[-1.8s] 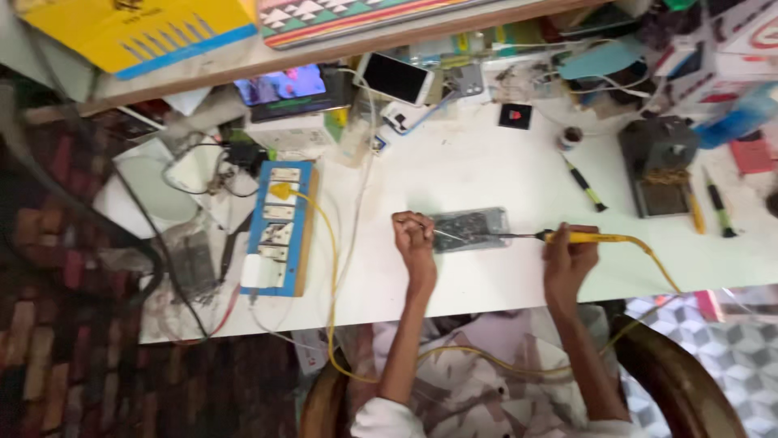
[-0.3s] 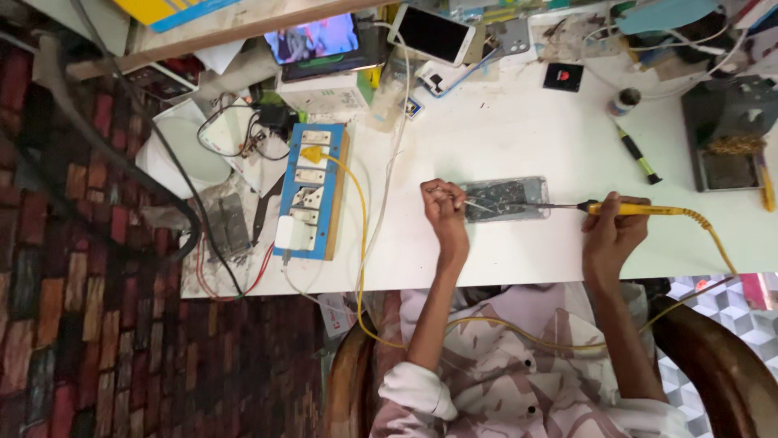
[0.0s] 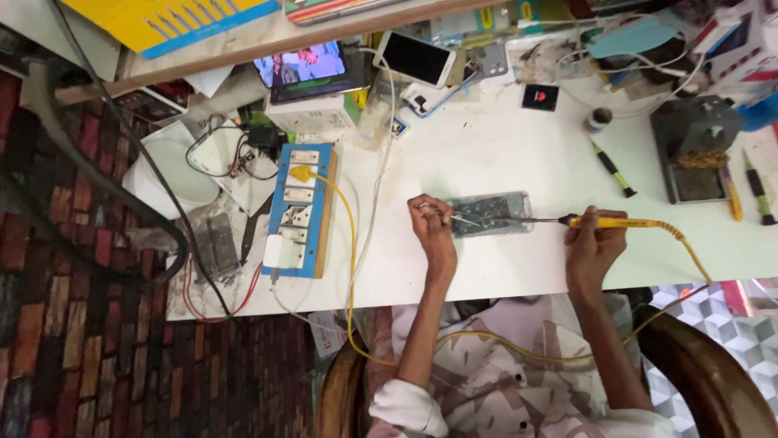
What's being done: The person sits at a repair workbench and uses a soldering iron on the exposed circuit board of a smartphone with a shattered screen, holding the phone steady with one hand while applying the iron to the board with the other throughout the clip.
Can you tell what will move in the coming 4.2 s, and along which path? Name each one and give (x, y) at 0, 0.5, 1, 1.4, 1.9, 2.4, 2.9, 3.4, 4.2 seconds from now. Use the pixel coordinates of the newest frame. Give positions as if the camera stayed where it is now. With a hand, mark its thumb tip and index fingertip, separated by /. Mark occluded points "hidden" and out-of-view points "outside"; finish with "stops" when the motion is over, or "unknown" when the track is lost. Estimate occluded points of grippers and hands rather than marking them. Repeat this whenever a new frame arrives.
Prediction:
thin metal tweezers: (451, 217) (440, 220) (437, 218) (434, 221) (438, 216) (438, 218) (438, 212) (437, 206) (458, 200)
left hand: (425, 203)/(434, 203) (409, 209)/(419, 210) (406, 207)/(410, 209) (401, 214)/(406, 217) (406, 206)/(411, 208) (405, 209)/(410, 211) (406, 203)/(415, 204) (407, 197)/(408, 197) (424, 181)/(434, 187)
right hand: (591, 207)/(590, 216) (593, 209)/(594, 217) (596, 212)/(596, 218) (605, 219)/(605, 226) (605, 221)/(605, 227) (603, 219)/(601, 227) (599, 216)/(599, 225) (593, 213)/(590, 219) (600, 212)/(596, 219)

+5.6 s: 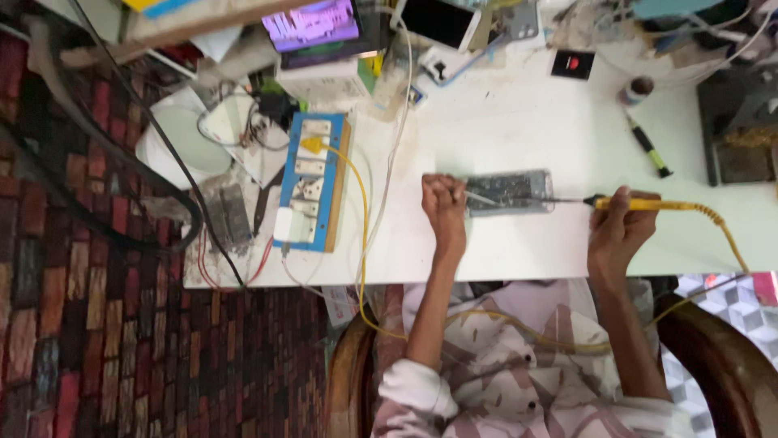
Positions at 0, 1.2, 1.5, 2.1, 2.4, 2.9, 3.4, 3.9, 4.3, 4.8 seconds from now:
yellow soldering iron: (617, 203) (624, 206) (621, 207) (622, 206) (624, 208) (620, 211) (618, 219) (633, 206) (626, 204) (623, 204)
left hand: (437, 177)/(446, 185) (460, 185)/(465, 186) (458, 191)/(462, 186) (461, 190)/(464, 191) (462, 192)/(466, 185) (458, 193)/(463, 194) (462, 191)/(466, 193) stops
right hand: (624, 188)/(620, 197) (631, 191)/(624, 199) (629, 191)/(624, 200) (628, 190)/(624, 198) (630, 194)/(629, 200) (626, 195)/(626, 203) (620, 204)/(626, 211) (636, 192)/(636, 201) (631, 191)/(628, 201) (624, 189)/(626, 198)

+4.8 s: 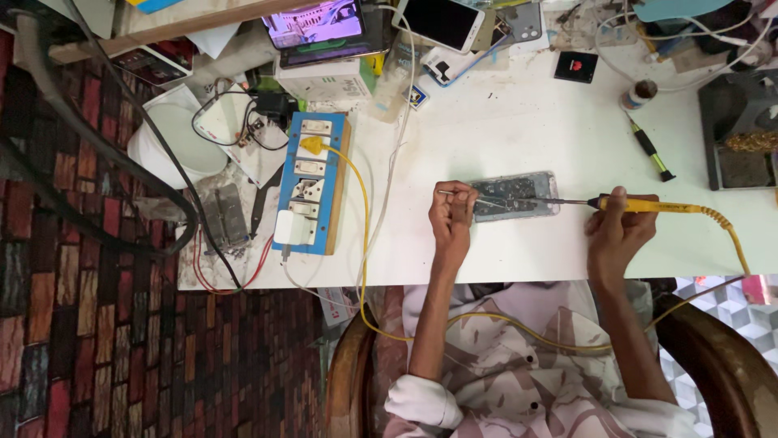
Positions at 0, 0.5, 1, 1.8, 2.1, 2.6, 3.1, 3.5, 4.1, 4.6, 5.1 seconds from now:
right hand: (619, 189)/(620, 199) (616, 192)/(621, 203) (608, 201)/(612, 214) (612, 186)/(605, 198) (618, 181)/(606, 194) (624, 177)/(612, 190) (622, 180)/(610, 194) stops

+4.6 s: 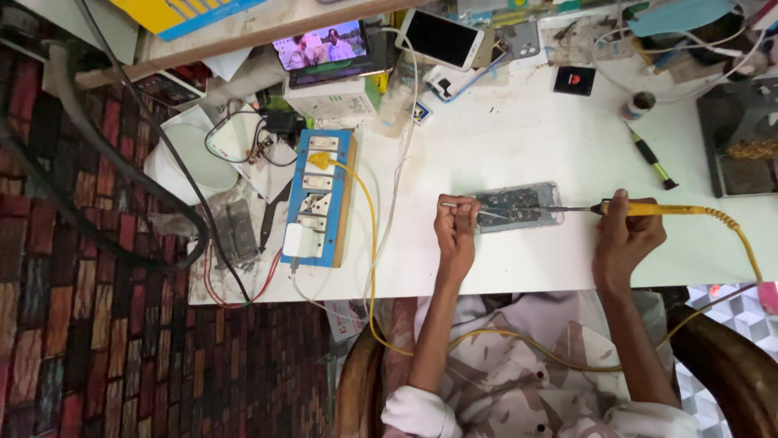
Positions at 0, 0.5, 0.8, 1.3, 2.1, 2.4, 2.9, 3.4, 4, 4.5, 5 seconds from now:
yellow soldering iron: (621, 208) (618, 210) (618, 211) (624, 211) (622, 217) (622, 219) (619, 221) (626, 224) (635, 212) (645, 215) (726, 69)
right hand: (623, 190)/(616, 208) (618, 195)/(614, 208) (617, 198)/(612, 212) (626, 194)/(619, 208) (621, 201)/(618, 212) (626, 204)/(620, 215) (624, 206)/(620, 214) (632, 208)/(626, 218) (645, 193)/(639, 208) (665, 194)/(662, 198) (753, 65)/(731, 71)

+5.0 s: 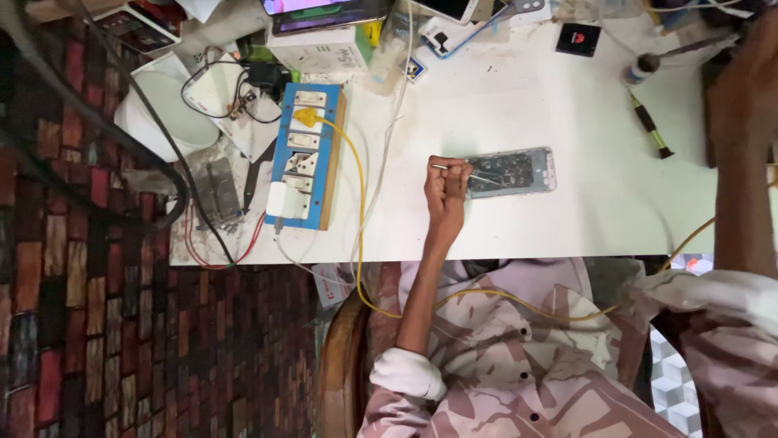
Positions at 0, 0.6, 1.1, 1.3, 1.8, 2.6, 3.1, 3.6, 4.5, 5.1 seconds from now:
yellow soldering iron: (739, 33) (727, 18) (739, 20) (735, 21) outside (621, 200) (619, 205) (624, 205) (617, 201) (615, 200)
right hand: (769, 28)/(744, 35) (722, 16)/(720, 19) (732, 19)/(729, 23) (723, 21)/(726, 24) (770, 77)/(752, 91) (628, 186)/(623, 194) (626, 191)/(622, 197) (632, 192)/(627, 201) (626, 186)/(620, 195) (620, 185)/(615, 194)

